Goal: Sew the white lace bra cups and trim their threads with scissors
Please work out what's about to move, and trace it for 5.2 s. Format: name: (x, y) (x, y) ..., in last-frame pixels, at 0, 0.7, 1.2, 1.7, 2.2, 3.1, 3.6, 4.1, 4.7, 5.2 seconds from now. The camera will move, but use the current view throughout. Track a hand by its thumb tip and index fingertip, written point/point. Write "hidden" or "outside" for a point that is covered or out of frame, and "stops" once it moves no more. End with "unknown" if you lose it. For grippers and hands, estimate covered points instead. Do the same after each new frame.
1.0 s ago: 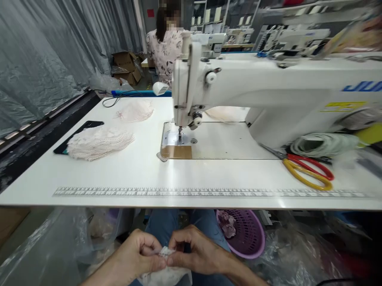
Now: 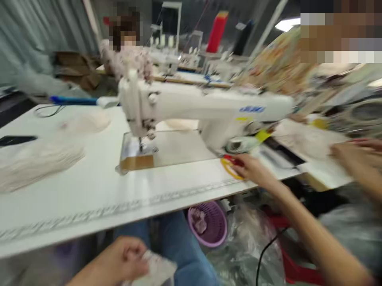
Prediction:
scissors with red and yellow handles: (230, 165) (185, 279) outside outside outside outside outside outside outside outside
right hand: (229, 166)/(227, 163) outside/(184, 262) outside/(177, 279) outside/(176, 281) outside/(181, 285) outside outside outside/(181, 285) outside outside

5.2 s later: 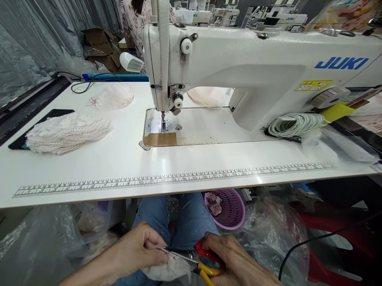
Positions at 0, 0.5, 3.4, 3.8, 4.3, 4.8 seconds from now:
scissors with red and yellow handles: (199, 260) (198, 259) (257, 155) stops
sewn white lace bra cup: (168, 266) (167, 263) (180, 273) (168, 275) (167, 268) (152, 252)
left hand: (175, 262)/(170, 265) (175, 262)/(167, 266) outside/(171, 280) (168, 278)/(167, 273) (155, 275)/(162, 271) (140, 264)/(152, 259)
right hand: (208, 283)/(202, 259) (210, 280)/(201, 257) (194, 275)/(192, 260) outside/(179, 267) (174, 281)/(173, 257) (150, 272)/(154, 245)

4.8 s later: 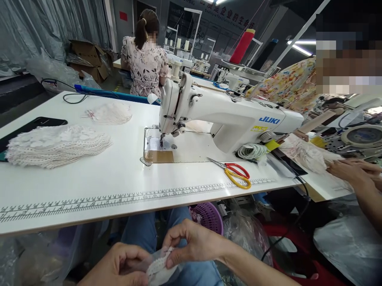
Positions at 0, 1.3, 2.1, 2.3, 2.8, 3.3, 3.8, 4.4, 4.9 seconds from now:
scissors with red and yellow handles: (233, 172) (233, 172) (233, 172) (235, 173) (231, 201) (207, 271) (206, 268) (208, 269) (231, 177)
sewn white lace bra cup: (160, 268) (165, 266) (185, 264) (185, 268) (184, 280) (178, 283) (179, 282) (179, 279) (174, 277)
left hand: (152, 280)/(156, 279) (174, 265)/(154, 274) (184, 264)/(165, 269) unknown
right hand: (166, 281)/(160, 260) (169, 267)/(168, 258) (231, 198)/(227, 199) (243, 175)/(239, 171) (243, 211)/(234, 196) outside/(206, 262) outside/(208, 266) outside/(208, 261) (233, 179)/(230, 171)

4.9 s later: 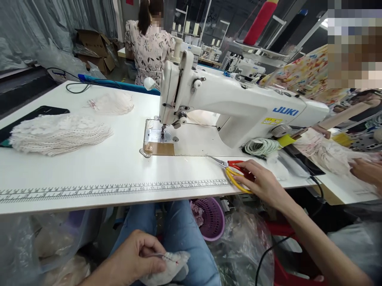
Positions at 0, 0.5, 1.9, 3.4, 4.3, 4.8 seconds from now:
scissors with red and yellow handles: (235, 172) (226, 167) (233, 167) (195, 274) (236, 164) (236, 164)
sewn white lace bra cup: (167, 267) (155, 266) (167, 273) (165, 271) (118, 180) (88, 122)
left hand: (171, 268)/(165, 265) (160, 263)/(154, 267) (172, 270)/(164, 268) (174, 269)/(169, 270) unknown
right hand: (236, 175)/(233, 167) (154, 279)/(159, 253) (235, 170)/(233, 165) (207, 277)/(196, 260) (165, 222)/(160, 210) (91, 74)/(103, 91)

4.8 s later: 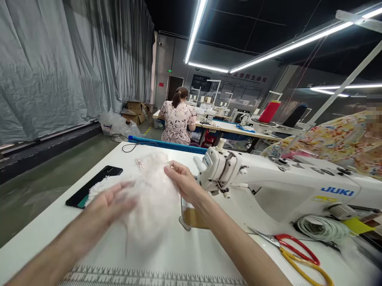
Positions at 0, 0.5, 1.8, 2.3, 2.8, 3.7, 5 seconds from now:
sewn white lace bra cup: (152, 199) (153, 162) stops
white lace fabric piece: hidden hidden (105, 180) (65, 239) outside (215, 227) hidden
white lace fabric piece: hidden hidden (137, 194) (144, 193) (318, 262) (233, 241) (241, 233)
left hand: (142, 195)/(141, 180) (147, 148)/(145, 147) (113, 167)/(111, 166) (85, 195)/(97, 179) (167, 217)/(171, 218) (198, 250)/(207, 239) (221, 208)/(225, 202)
right hand: (164, 163)/(165, 170) (166, 149)/(169, 148) (153, 190)/(154, 192) (164, 176)/(160, 177) (293, 232)/(279, 228) (244, 262)/(235, 251) unknown

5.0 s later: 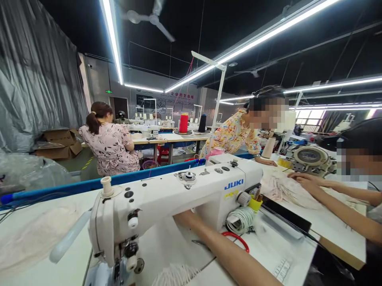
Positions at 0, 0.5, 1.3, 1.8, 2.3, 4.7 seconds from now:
sheer white mesh lining piece: hidden hidden (198, 244) outside hidden hidden
left hand: (155, 254)/(158, 242) (161, 251)/(174, 235) (170, 223)/(176, 216) outside unknown

